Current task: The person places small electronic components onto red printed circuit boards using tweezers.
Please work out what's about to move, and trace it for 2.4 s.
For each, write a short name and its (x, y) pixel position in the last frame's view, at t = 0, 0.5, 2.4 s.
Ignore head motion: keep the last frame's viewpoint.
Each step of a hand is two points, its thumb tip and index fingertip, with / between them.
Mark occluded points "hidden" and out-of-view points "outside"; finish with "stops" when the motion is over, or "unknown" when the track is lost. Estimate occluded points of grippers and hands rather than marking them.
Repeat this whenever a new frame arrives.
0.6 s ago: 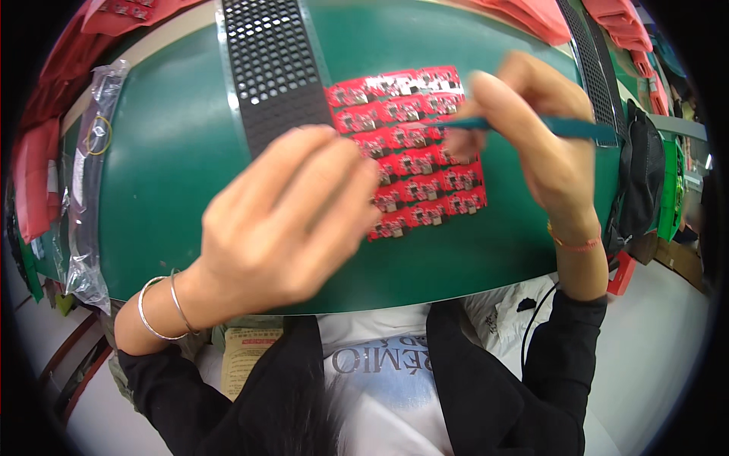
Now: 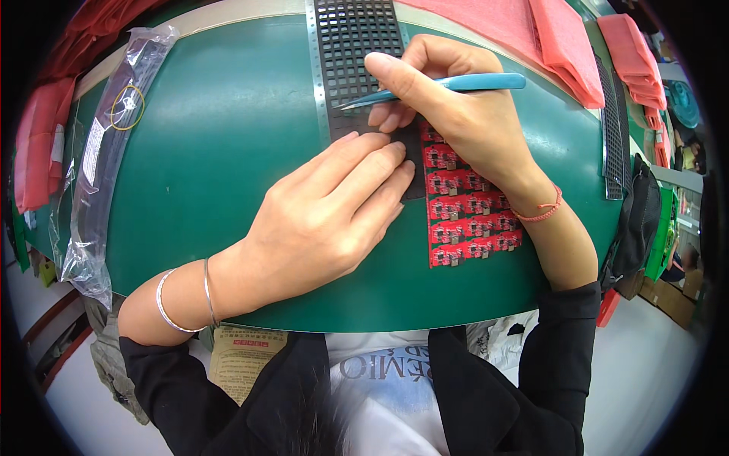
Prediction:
teal tweezers: (439, 85) (444, 84) (565, 249)
left hand: (375, 204)/(403, 169) (382, 206)/(411, 172) (469, 262)/(504, 249)
right hand: (370, 68)/(393, 98) (379, 64)/(388, 92) (548, 235)/(551, 246)

